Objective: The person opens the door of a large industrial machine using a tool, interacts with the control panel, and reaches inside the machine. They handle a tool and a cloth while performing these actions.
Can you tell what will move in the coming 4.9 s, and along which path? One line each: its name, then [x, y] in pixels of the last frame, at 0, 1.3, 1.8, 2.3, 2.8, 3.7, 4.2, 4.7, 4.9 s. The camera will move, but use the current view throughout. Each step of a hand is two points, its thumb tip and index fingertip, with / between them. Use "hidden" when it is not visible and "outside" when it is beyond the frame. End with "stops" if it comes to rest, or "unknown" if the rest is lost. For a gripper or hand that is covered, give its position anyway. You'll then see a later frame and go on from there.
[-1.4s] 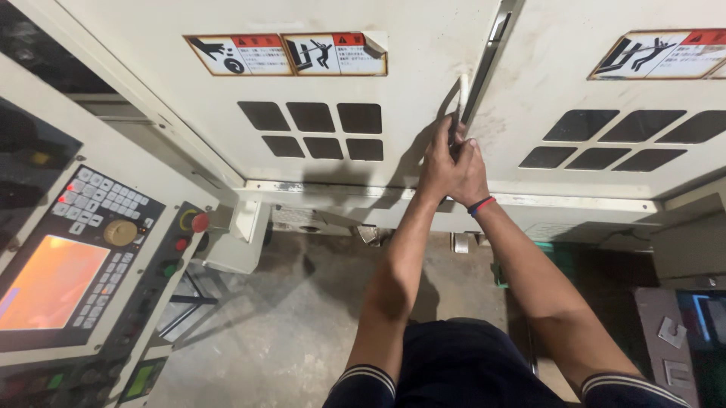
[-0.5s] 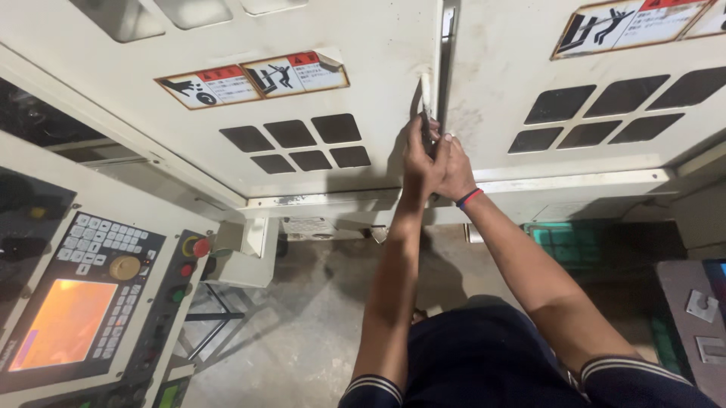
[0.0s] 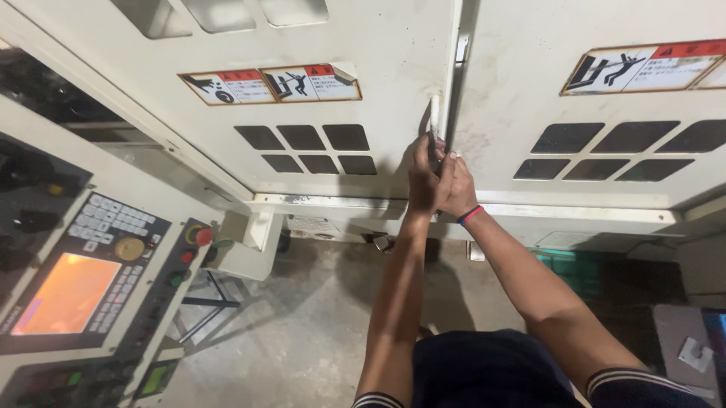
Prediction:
left hand: [452, 155]/[430, 132] [429, 157]/[414, 133] [434, 149]/[424, 128] [458, 134]/[447, 133] [461, 132]/[452, 131] [458, 141]/[446, 142] stops
right hand: [428, 172]/[441, 149] [422, 170]/[421, 158] [434, 170]/[446, 167] [437, 194]/[445, 176] [440, 192]/[448, 185] [429, 191]/[439, 187] stops

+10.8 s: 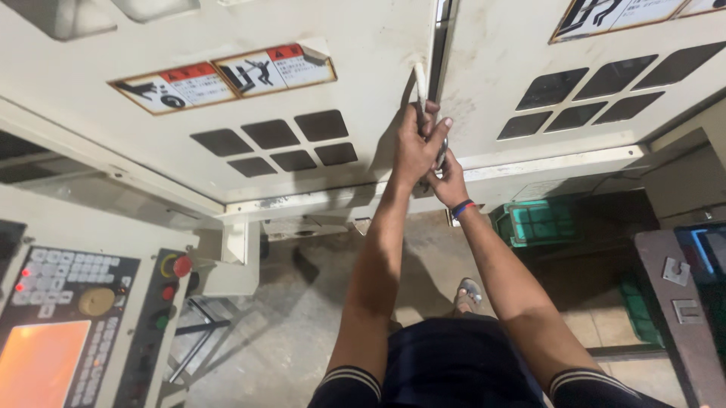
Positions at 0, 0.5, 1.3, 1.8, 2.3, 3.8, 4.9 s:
left hand: [448, 122]/[435, 112] [449, 123]/[435, 108] [453, 114]/[438, 104] [457, 116]/[444, 104] [471, 129]/[440, 100] [456, 120]/[437, 97] [456, 120]/[438, 96]

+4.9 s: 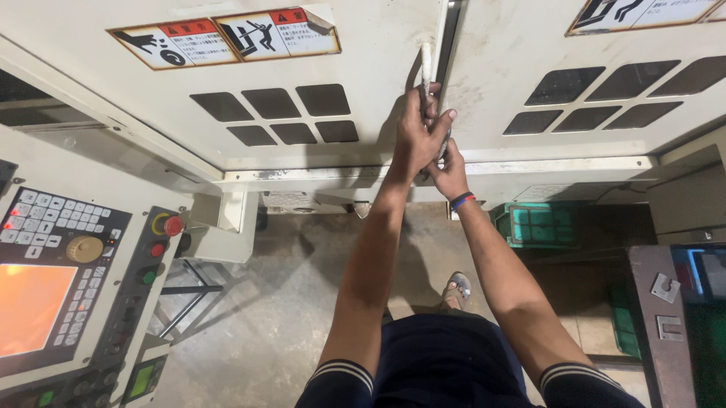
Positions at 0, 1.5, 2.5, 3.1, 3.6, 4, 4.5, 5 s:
left hand: [451, 113]/[435, 87] [451, 113]/[435, 87] [452, 115]/[435, 88] [452, 115]/[437, 89] [450, 115]/[436, 89] [460, 112]/[443, 85] [471, 118]/[456, 88] [487, 117]/[471, 84]
right hand: [424, 163]/[433, 136] [425, 162]/[433, 142] [425, 162]/[433, 138] [422, 161]/[432, 141] [426, 161]/[434, 141] [431, 154]/[438, 146] [444, 157]/[452, 148] [454, 155]/[461, 145]

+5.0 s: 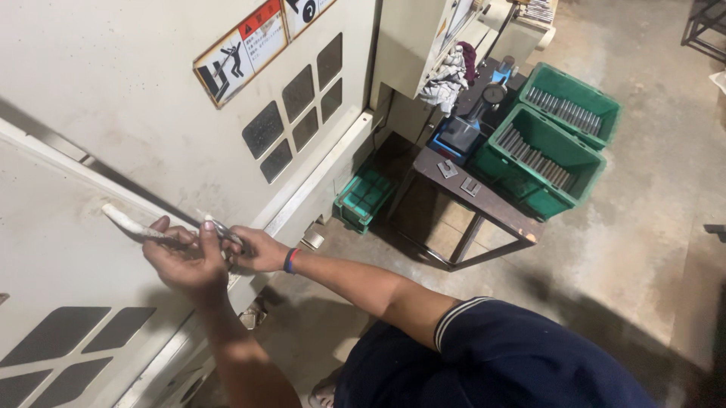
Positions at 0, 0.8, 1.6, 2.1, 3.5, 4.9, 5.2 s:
left hand: [208, 227]/[165, 221] [189, 253]/[153, 251] [187, 262]/[151, 260] [182, 262]/[156, 266] [180, 250]/[131, 249] [188, 248]/[142, 246] [188, 246]/[140, 245]
right hand: [233, 258]/[228, 247] [225, 287]/[206, 260] [230, 289]/[219, 269] [223, 291]/[208, 270] [216, 287]/[203, 261] [223, 287]/[203, 261] [220, 291]/[201, 261]

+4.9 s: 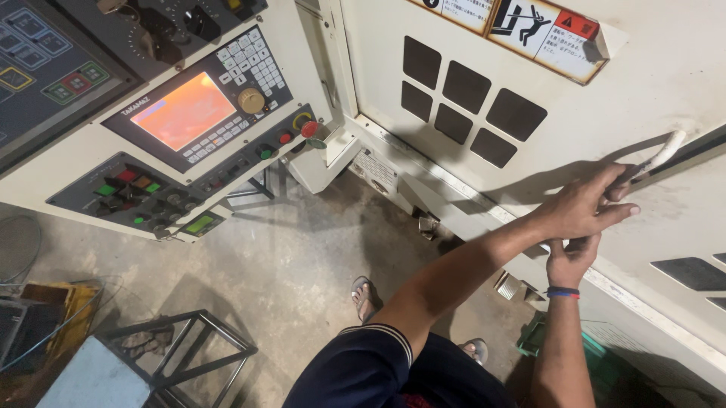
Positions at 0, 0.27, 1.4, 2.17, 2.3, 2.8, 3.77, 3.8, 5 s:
right hand: [550, 231]/[583, 214] [548, 229]/[584, 213] [550, 233]/[578, 223] [549, 235]/[574, 225] [546, 235]/[571, 225] [549, 238]/[575, 227] [549, 237]/[573, 231] stops

